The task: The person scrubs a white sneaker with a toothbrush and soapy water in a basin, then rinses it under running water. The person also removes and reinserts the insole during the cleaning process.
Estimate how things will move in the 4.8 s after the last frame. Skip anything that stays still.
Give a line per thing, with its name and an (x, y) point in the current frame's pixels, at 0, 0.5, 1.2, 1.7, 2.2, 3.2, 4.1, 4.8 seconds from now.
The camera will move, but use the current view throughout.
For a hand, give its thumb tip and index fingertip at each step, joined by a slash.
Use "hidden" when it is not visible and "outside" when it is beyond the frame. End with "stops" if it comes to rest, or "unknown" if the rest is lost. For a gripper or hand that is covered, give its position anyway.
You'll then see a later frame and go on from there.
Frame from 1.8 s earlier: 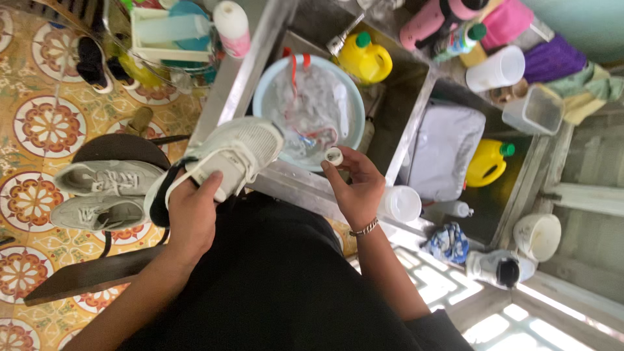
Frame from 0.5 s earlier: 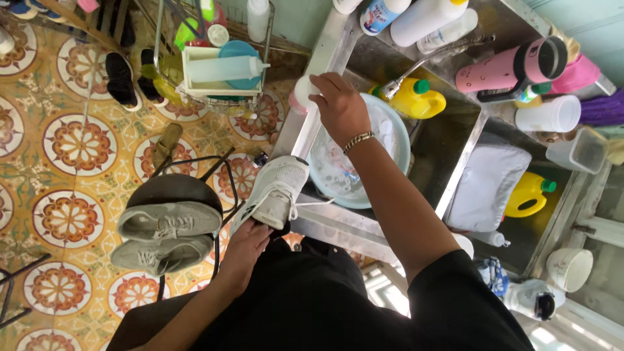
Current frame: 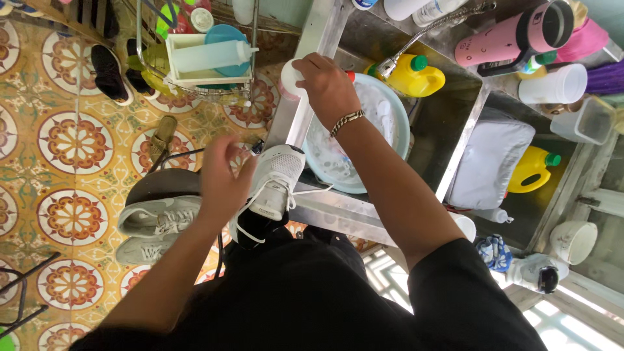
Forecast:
white mesh sneaker: (270, 190) (270, 190) (270, 190) (270, 190) (270, 190) (270, 190) (270, 190) (251, 191)
pink and white bottle: (291, 82) (286, 86) (281, 86) (277, 86) (283, 84) (282, 87) (289, 77) (282, 73)
small white bottle cap: (295, 73) hidden hidden hidden hidden (286, 82) (290, 71) (277, 57)
white shoelace: (278, 187) (278, 187) (278, 187) (278, 187) (278, 187) (278, 187) (278, 187) (262, 190)
left hand: (257, 156)/(240, 134) (310, 92)/(298, 61) (299, 82)/(295, 61) (302, 90)/(294, 62) (305, 103)/(298, 65) (303, 102)/(294, 67) (312, 104)/(260, 37) (256, 211)/(241, 213)
right hand: (299, 84)/(296, 66) (293, 92)/(300, 73) (285, 84)/(300, 75) (289, 88)/(293, 71) (296, 92)/(291, 75) (283, 124)/(296, 136) (393, 257)/(396, 265) (415, 246)/(418, 245)

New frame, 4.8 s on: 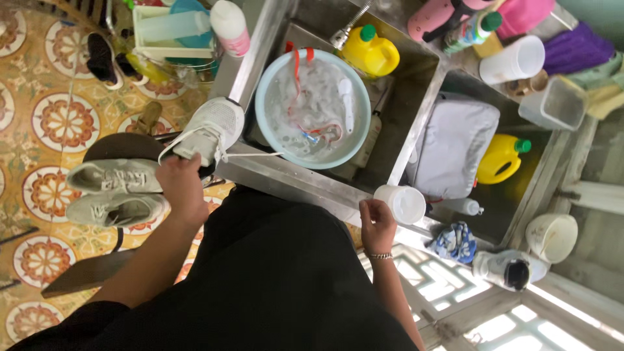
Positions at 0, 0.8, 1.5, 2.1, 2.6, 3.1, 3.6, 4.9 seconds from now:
white mesh sneaker: (203, 139) (278, 132) (306, 155) (319, 148) (341, 147) (347, 146) (300, 138) (251, 169)
white shoelace: (210, 136) (292, 139) (332, 160) (340, 157) (351, 166) (351, 169) (307, 134) (259, 157)
left hand: (199, 151)/(186, 152) (272, 156)/(277, 143) (317, 175)/(317, 178) (316, 181)/(320, 186) (335, 192)/(341, 169) (342, 191)/(343, 166) (314, 190)/(321, 171) (246, 153)/(246, 147)
right hand: (362, 204)/(366, 204) (311, 172)/(314, 162) (350, 169)/(352, 168) (360, 183)/(366, 169) (368, 205)/(368, 203) (371, 215)/(371, 215) (328, 155)/(331, 153) (262, 159)/(261, 151)

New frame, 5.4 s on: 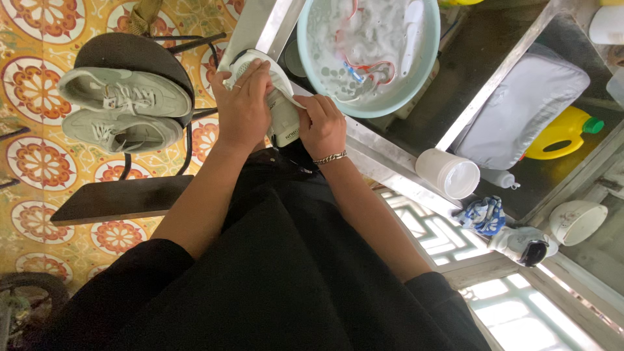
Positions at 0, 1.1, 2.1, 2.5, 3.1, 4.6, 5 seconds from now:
white mesh sneaker: (275, 107) (272, 104) (282, 99) (286, 88) (294, 96) (296, 97) (303, 92)
white shoelace: (285, 94) (287, 98) (299, 96) (260, 53) (312, 101) (268, 64) (290, 58)
left hand: (265, 82)/(268, 75) (269, 95)/(273, 90) (283, 82)/(283, 80) (217, 18)/(220, 18) (297, 82)/(296, 80) (246, 23)/(252, 22) (276, 16)/(280, 18)
right hand: (301, 106)/(297, 97) (306, 115)/(298, 104) (311, 114)/(307, 106) (319, 114)/(315, 103) (322, 116)/(318, 104) (327, 112)/(326, 106) (335, 108)/(337, 103)

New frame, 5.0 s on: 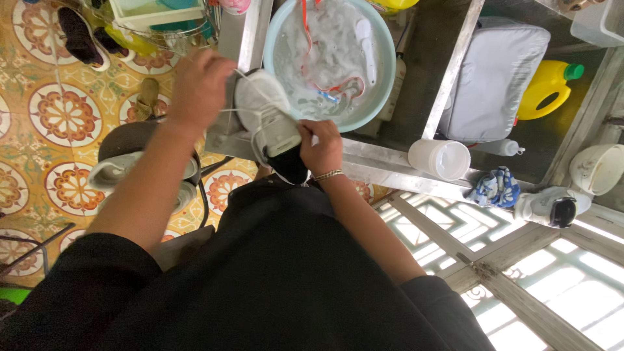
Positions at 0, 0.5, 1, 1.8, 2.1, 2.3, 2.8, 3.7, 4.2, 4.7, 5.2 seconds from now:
white mesh sneaker: (270, 122) (338, 98) (404, 130) (446, 145) (470, 137) (476, 139) (445, 140) (379, 133) (400, 148) (365, 153) (355, 143)
white shoelace: (252, 98) (337, 96) (413, 120) (450, 130) (468, 142) (471, 146) (456, 158) (498, 137) (424, 147) (383, 148) (377, 140)
left hand: (230, 68)/(233, 69) (317, 135)/(334, 134) (394, 164)/(395, 146) (430, 181)/(431, 161) (467, 183)/(461, 154) (471, 181)/(466, 145) (439, 176)/(441, 157) (377, 158)/(376, 134) (395, 167)/(395, 155) (366, 165)/(366, 155) (359, 159)/(358, 153)
right hand: (302, 127)/(302, 123) (351, 141)/(352, 135) (432, 151)/(449, 144) (483, 154)/(480, 149) (483, 168)/(484, 161) (484, 176)/(490, 170) (464, 181)/(469, 180) (546, 171)/(552, 167) (425, 172)/(448, 163) (404, 165)/(415, 155) (412, 153)/(416, 151)

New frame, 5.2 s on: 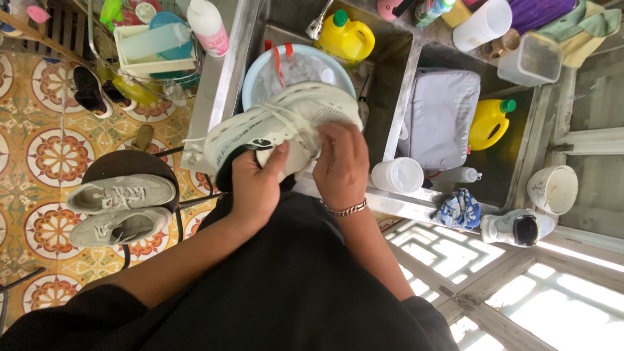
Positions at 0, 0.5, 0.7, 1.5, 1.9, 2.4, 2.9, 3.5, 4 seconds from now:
white mesh sneaker: (278, 129) (249, 149) (250, 144) (260, 146) (259, 147) (256, 141) (262, 149) stops
white shoelace: (293, 122) (261, 137) (257, 127) (269, 136) (271, 136) (262, 131) (273, 137) stops
left hand: (285, 145)/(289, 144) (256, 151)/(252, 151) (249, 144)/(235, 147) (257, 146)/(251, 139) (258, 149)/(250, 139) (246, 139)/(237, 146) (264, 155)/(250, 146) (262, 151)/(256, 144) (251, 152)/(252, 152)
right hand: (327, 135)/(325, 128) (275, 145)/(276, 144) (272, 146)/(274, 146) (279, 132)/(278, 149) (281, 136)/(279, 149) (267, 144)/(272, 143) (280, 147)/(285, 149) (277, 147)/(283, 150) (281, 149)/(281, 146)

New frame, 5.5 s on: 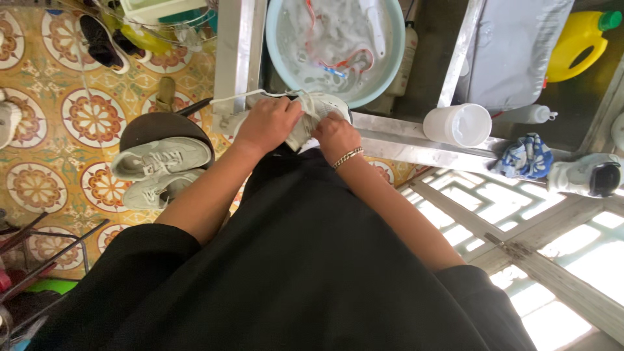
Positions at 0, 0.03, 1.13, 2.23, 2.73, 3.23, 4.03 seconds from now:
white mesh sneaker: (297, 119) (297, 119) (297, 116) (305, 113) (299, 112) (303, 112) (309, 103)
white shoelace: (305, 103) (305, 103) (304, 109) (307, 107) (294, 96) (308, 109) (326, 115)
left hand: (301, 114)/(291, 112) (301, 114)/(291, 112) (292, 107)/(286, 108) (296, 105)/(287, 109) (293, 104)/(286, 108) (292, 99)/(286, 104) (298, 96)/(291, 103)
right hand: (312, 132)/(320, 132) (312, 132)/(319, 132) (303, 143)/(322, 136) (311, 142)/(322, 144) (299, 114)/(308, 115) (312, 136)/(318, 146) (352, 140)/(362, 135)

